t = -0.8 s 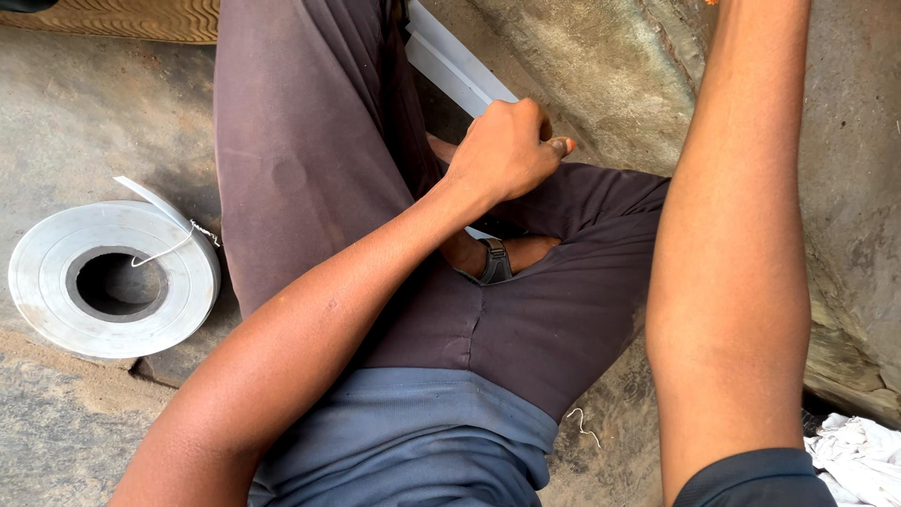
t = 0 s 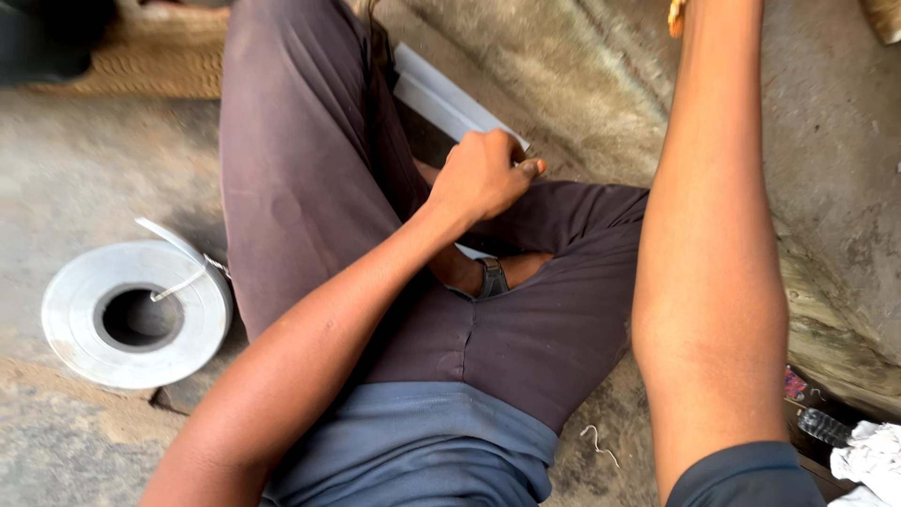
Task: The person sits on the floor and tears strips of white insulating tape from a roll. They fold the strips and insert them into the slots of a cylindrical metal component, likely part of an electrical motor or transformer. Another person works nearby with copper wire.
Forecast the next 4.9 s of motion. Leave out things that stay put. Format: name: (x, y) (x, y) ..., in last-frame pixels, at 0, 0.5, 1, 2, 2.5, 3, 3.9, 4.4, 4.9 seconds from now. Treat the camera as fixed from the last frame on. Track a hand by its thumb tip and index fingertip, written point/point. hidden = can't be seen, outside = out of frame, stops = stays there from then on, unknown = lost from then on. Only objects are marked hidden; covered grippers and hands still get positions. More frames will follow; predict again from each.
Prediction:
bunch of white insulating strips: (450, 104) (450, 104) (446, 125) (444, 134) (445, 119) (449, 105) (440, 115) (437, 105) (431, 98)
left hand: (543, 164)/(515, 162) (531, 167)/(508, 165) outside (254, 83)/(241, 75) (354, 126)/(268, 74) (352, 116)/(275, 66) (485, 278)/(487, 281) (483, 270)/(482, 270) (488, 248)/(471, 235)

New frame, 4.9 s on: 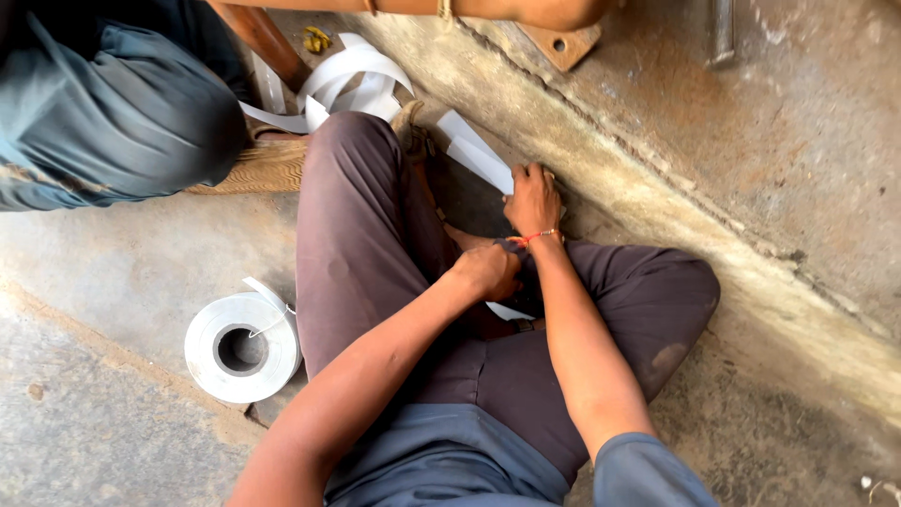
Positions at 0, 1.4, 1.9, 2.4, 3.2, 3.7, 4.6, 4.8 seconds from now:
bunch of white insulating strips: (481, 156) (496, 178) (488, 180) (495, 176) (594, 203) (619, 199) (525, 216) (505, 216)
left hand: (520, 290)/(507, 277) (507, 285)/(497, 274) (502, 284)/(492, 276) outside (643, 1)/outside outside outside (408, 34)/(433, 46)
right hand: (510, 197)/(518, 179) (510, 199)/(512, 185) (498, 197)/(500, 189) (495, 211)/(492, 189) outside outside (459, 24)/(483, 2) outside

